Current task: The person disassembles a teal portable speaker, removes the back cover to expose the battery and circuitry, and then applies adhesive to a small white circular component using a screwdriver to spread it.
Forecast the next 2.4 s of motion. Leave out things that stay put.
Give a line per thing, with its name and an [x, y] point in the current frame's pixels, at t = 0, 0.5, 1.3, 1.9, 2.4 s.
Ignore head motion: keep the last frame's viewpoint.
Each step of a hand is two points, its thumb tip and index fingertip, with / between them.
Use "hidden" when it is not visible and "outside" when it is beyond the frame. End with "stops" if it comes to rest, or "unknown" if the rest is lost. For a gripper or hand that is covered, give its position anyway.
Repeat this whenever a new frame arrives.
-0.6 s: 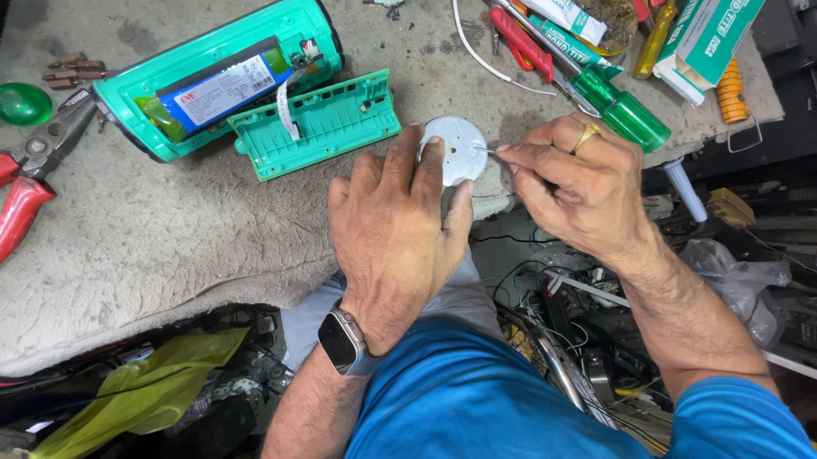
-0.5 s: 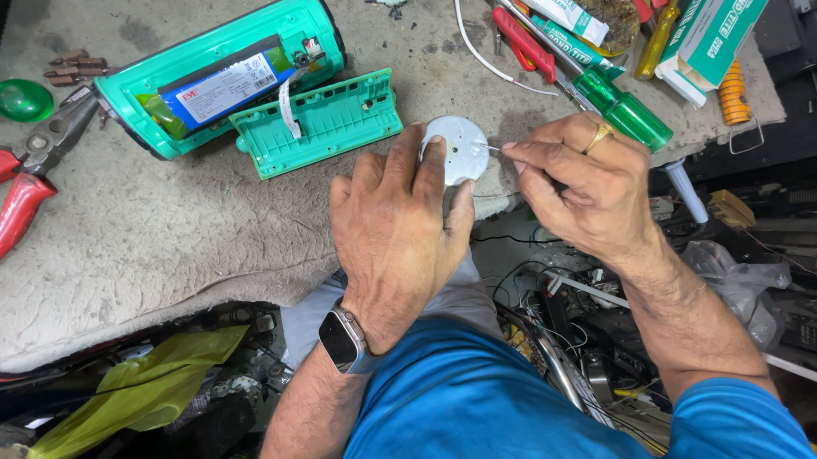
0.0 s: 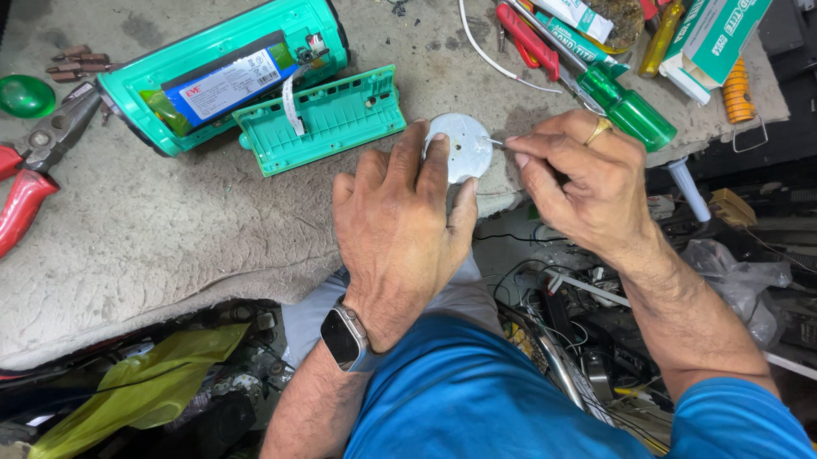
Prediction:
right hand: [521, 155]/[516, 140] [520, 156]/[514, 142] [521, 160]/[513, 144] [520, 157]/[511, 141] [447, 160]/[435, 147]

